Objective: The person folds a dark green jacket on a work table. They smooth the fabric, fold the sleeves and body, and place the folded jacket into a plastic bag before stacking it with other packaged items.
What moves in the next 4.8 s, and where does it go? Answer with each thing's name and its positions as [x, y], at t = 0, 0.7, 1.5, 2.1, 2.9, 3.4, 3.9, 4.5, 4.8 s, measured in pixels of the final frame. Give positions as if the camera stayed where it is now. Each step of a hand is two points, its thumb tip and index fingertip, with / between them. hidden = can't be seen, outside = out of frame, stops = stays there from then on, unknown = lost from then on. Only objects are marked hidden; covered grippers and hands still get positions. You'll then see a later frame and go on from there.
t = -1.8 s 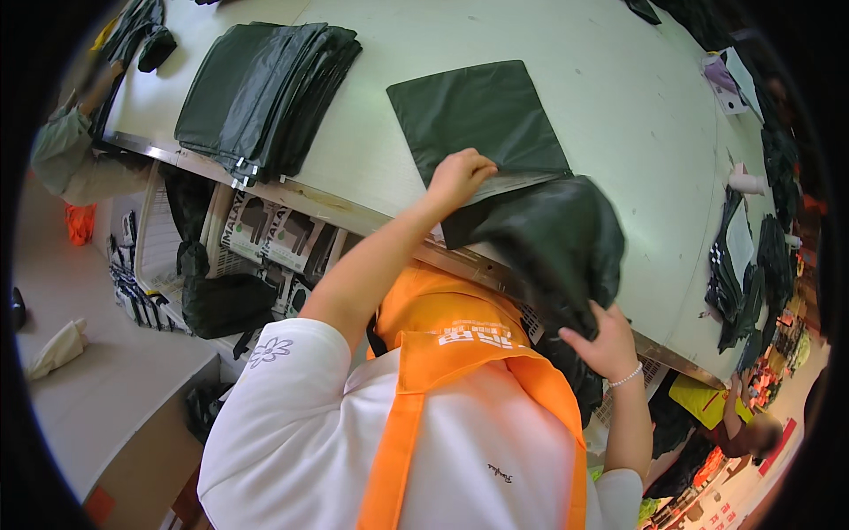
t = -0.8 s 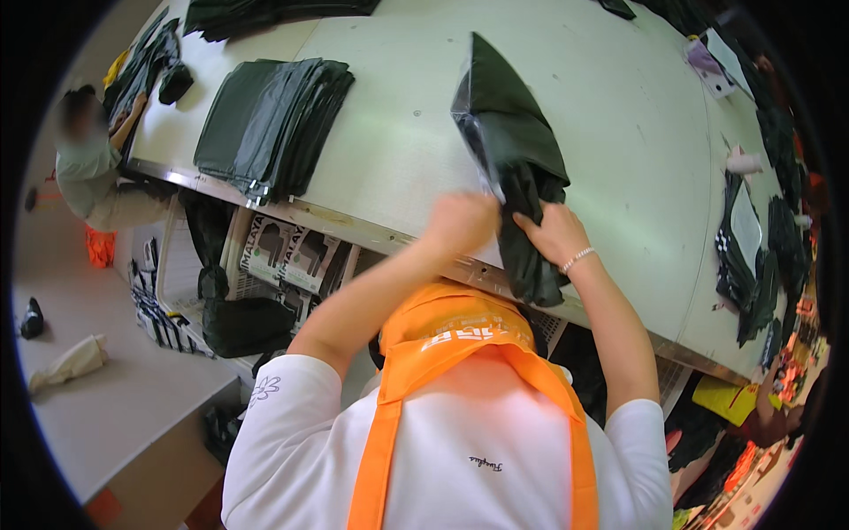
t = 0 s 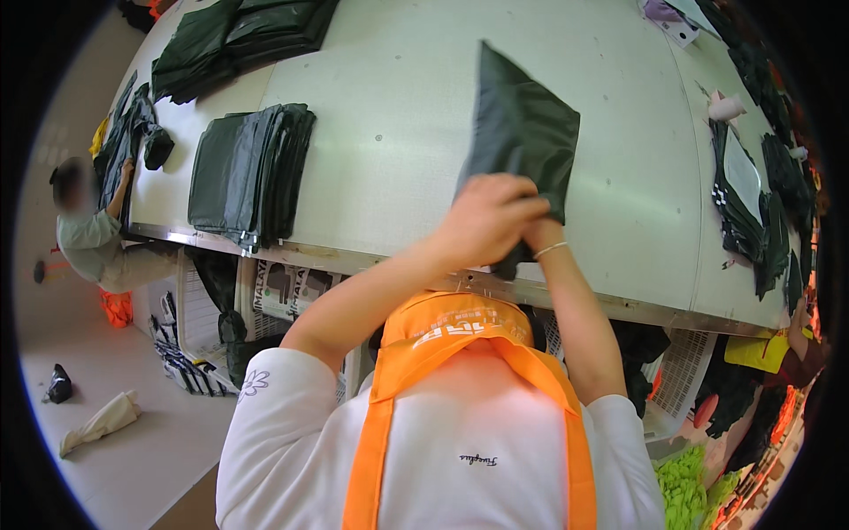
dark green zip pouch with printed front: [521, 132] [480, 125] [472, 102] [475, 100] [477, 108] [486, 108] [490, 125] [493, 123] [515, 125]
folded dark green jacket: [511, 254] [478, 192] [509, 155] [511, 149] [501, 144] [526, 143] [506, 168] [528, 158] [559, 156]
left hand: [517, 225]/[541, 201] [469, 194]/[480, 188] [493, 180]/[462, 153] [493, 189]/[526, 125] [499, 176]/[542, 153] [517, 162]/[547, 150] [518, 195]/[523, 187] [546, 167]/[557, 150] [517, 211]/[537, 154]
right hand: [508, 192]/[513, 172] [489, 154]/[509, 154] [500, 199]/[493, 191] [501, 187]/[489, 188] [509, 198]/[505, 207] [509, 186]/[519, 186] [548, 213]/[555, 205] [508, 212]/[510, 210] [531, 210]/[536, 211]

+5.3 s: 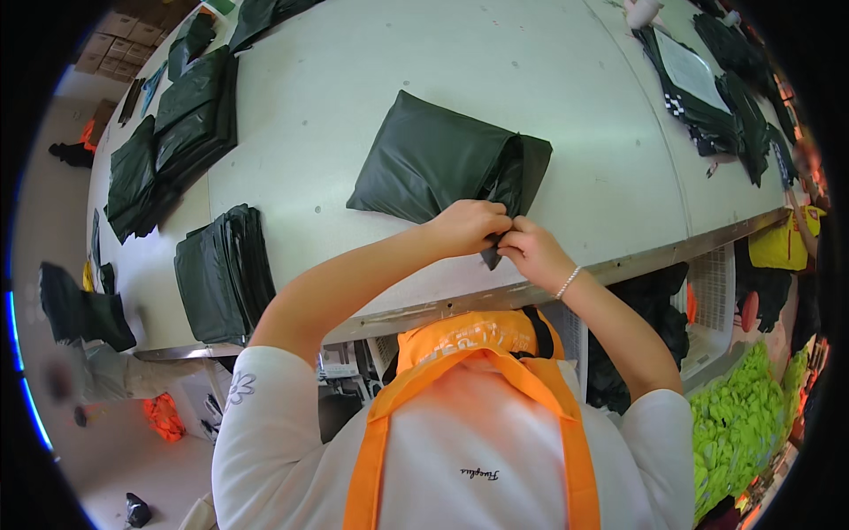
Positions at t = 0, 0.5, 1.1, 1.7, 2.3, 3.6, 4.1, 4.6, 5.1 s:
dark green zip pouch with printed front: [444, 162] [427, 229] [430, 225] [432, 244] [417, 251] [433, 253] [420, 252] [421, 249] [426, 246]
folded dark green jacket: [504, 175] [487, 223] [500, 211] [494, 215] hidden hidden hidden hidden hidden
left hand: [492, 242]/[496, 233] [499, 284]/[499, 273] [507, 236]/[499, 199] [485, 225]/[476, 185] [443, 231]/[450, 196] [428, 172]/[428, 176] [441, 168]/[427, 178] [450, 177]/[423, 181] [450, 174]/[426, 180]
right hand: [503, 250]/[504, 247] [514, 288]/[518, 287] [524, 241]/[534, 222] [528, 241]/[527, 227] [471, 216]/[473, 213] [436, 173]/[442, 171] [485, 229]/[485, 208] [472, 217]/[470, 196] [484, 220]/[479, 217]

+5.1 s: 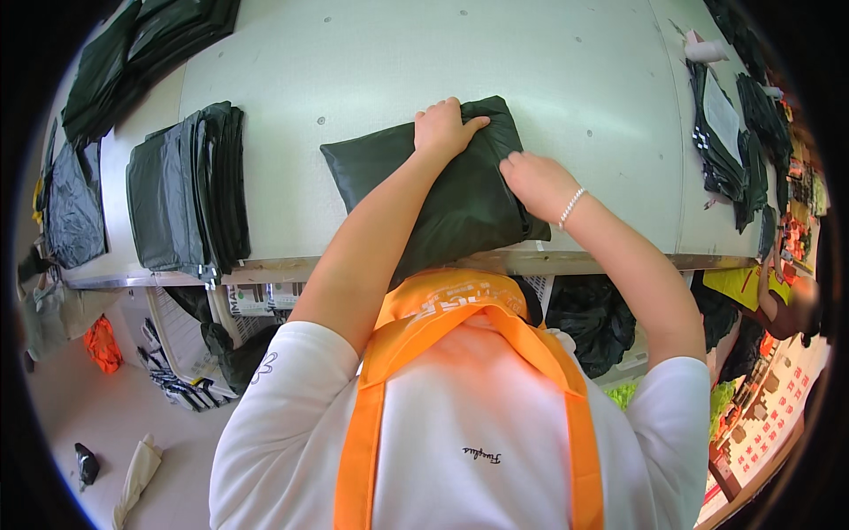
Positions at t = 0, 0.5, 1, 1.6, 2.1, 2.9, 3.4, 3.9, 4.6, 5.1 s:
dark green zip pouch with printed front: [440, 189] [449, 160] [459, 162] [388, 306] [317, 346] stops
dark green jacket with mesh lining: hidden hidden hidden hidden hidden [596, 347] [612, 324] [652, 330] [707, 417] [672, 439]
left hand: [487, 121]/[454, 118] [556, 139]/[524, 113] [460, 207]/[433, 168] [361, 408]/[352, 408] [363, 403]/[367, 404] [424, 310]/[412, 291] [594, 260]/[603, 240] [587, 323]/[569, 313] [648, 403]/[647, 396] [618, 374]/[618, 366]
right hand: [518, 181]/[514, 177] [544, 234]/[539, 229] [548, 192]/[542, 191] [389, 356]/[383, 314] [332, 369]/[328, 347] [511, 346]/[511, 344] [593, 305]/[604, 305] [610, 356]/[611, 346] [661, 365]/[673, 341] [716, 382]/[719, 373]

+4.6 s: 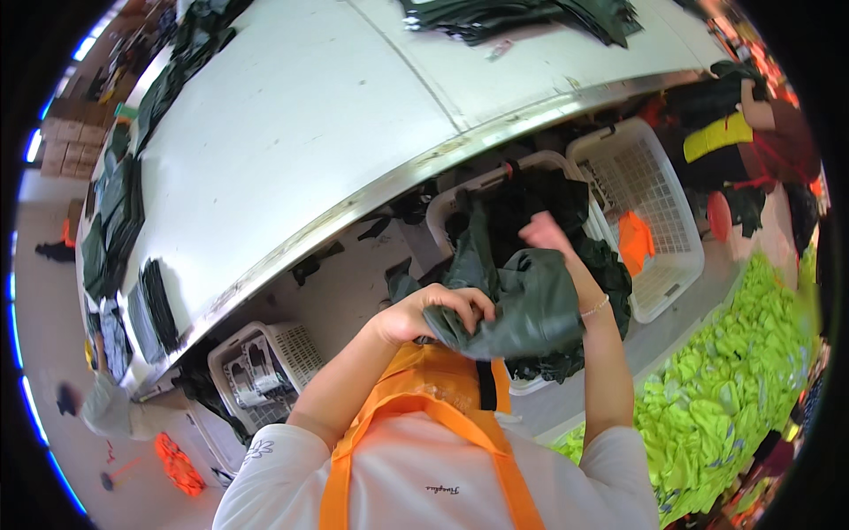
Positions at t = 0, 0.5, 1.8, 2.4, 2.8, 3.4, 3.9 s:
dark green jacket with mesh lining: [511, 302] [259, 364] [147, 414] [166, 427] [129, 324] [226, 151] [188, 148]
left hand: [450, 347]/[463, 337] [345, 317]/[332, 306] [242, 363]/[236, 318] [134, 438]/[135, 435] [78, 366]/[79, 359] [212, 179]/[205, 187] [242, 228]/[241, 253]
right hand: [534, 276]/[531, 229] [332, 203]/[283, 191] [334, 366]/[271, 355] [441, 459]/[437, 311] outside [327, 78]/[337, 72] [299, 139]/[310, 154]

